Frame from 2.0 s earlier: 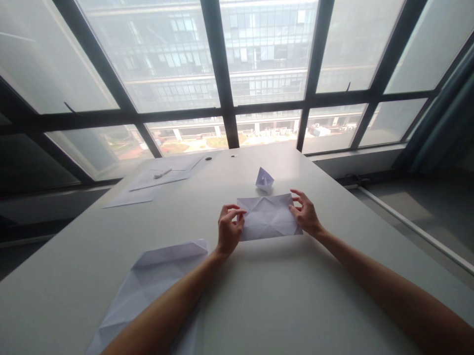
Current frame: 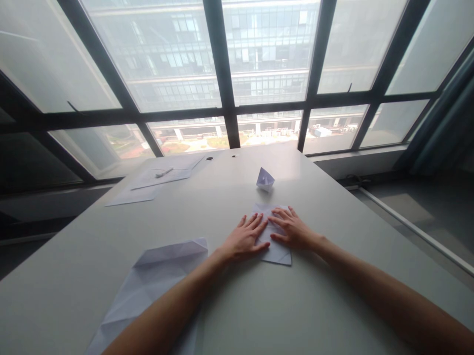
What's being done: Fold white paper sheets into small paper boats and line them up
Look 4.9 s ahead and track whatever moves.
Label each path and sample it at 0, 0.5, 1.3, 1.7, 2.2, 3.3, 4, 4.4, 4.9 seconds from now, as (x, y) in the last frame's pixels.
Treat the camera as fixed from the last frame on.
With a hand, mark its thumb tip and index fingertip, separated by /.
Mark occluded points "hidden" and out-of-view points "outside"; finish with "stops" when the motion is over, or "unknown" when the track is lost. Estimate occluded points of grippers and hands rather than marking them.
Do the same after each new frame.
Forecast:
right hand: (272, 235)/(267, 219) (273, 235)/(265, 218) (275, 227)/(272, 210) (273, 230)/(269, 213) stops

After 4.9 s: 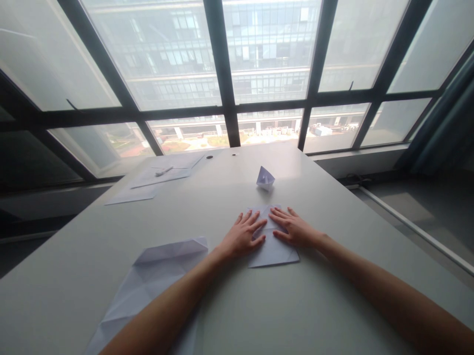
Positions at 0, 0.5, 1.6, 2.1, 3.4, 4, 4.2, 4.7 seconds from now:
folded white paper sheet: (270, 234) (270, 235) (270, 236) (270, 235) (267, 225) stops
left hand: (265, 238)/(268, 221) (266, 235)/(266, 219) (267, 242)/(266, 218) (267, 241)/(263, 214) (257, 222)/(260, 213) (252, 215)/(257, 214) (252, 217)/(258, 215) (263, 232)/(263, 215)

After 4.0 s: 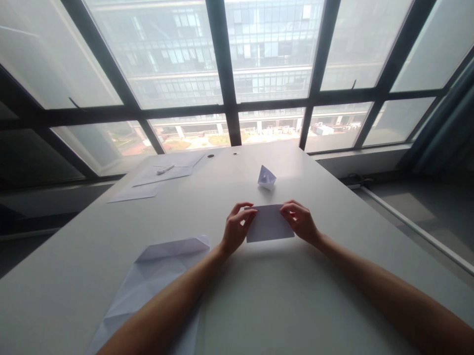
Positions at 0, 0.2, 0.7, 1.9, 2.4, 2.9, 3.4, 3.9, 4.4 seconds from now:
left hand: (253, 214)/(258, 213) (253, 216)/(259, 213) (264, 231)/(264, 214) (265, 233)/(269, 218) (264, 233)/(268, 218) (264, 232)/(268, 218) (264, 232)/(266, 217) (264, 232)/(265, 214) (270, 242)/(271, 217)
right hand: (284, 212)/(281, 215) (282, 212)/(278, 212) (278, 224)/(270, 218) (274, 226)/(275, 207) (275, 222)/(276, 206) (276, 218)/(275, 211) (278, 217)/(278, 204) (275, 233)/(266, 218) (274, 236)/(266, 215)

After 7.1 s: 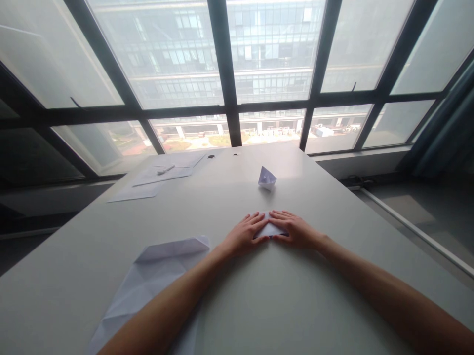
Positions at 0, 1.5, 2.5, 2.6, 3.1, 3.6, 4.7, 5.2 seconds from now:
folded white paper sheet: (270, 227) (270, 216) (266, 228) (267, 228) (268, 229) (270, 230) (272, 229) (269, 234)
left hand: (268, 238)/(271, 219) (263, 225)/(266, 226) (261, 228)/(265, 220) (262, 231)/(268, 220) stops
right hand: (274, 238)/(266, 218) (292, 207)/(287, 207) (278, 231)/(269, 232) (278, 232)/(270, 233) (277, 230)/(271, 231) (278, 223)/(273, 224) (286, 211)/(281, 204) (277, 230)/(271, 229)

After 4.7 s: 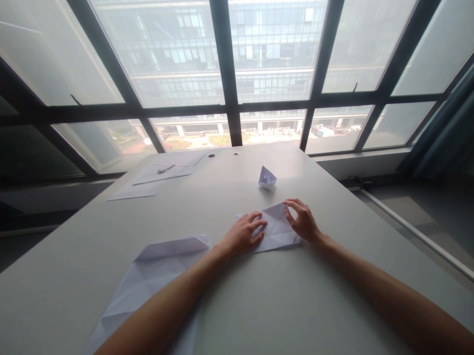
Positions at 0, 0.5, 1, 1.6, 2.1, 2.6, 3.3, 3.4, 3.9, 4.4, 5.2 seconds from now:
left hand: (263, 233)/(268, 224) (260, 233)/(267, 214) (259, 232)/(267, 219) (260, 232)/(268, 220) (262, 233)/(268, 220) (265, 234)/(267, 222) (265, 235)/(269, 219) (265, 234)/(270, 220) stops
right hand: (286, 211)/(282, 204) (277, 230)/(271, 229) (276, 230)/(273, 233) (276, 227)/(273, 230) (276, 228)/(273, 230) (275, 231)/(273, 233) (276, 230)/(273, 233) (277, 229)/(272, 232) (277, 226)/(273, 229) (278, 224)/(275, 225) (279, 223)/(270, 222)

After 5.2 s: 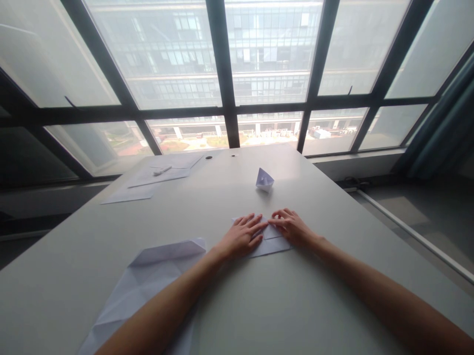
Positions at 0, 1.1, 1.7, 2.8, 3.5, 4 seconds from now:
right hand: (276, 225)/(268, 224) (278, 224)/(272, 223) (277, 224)/(272, 223) (282, 226)/(270, 224) (284, 229)/(272, 224) (284, 226)/(276, 215)

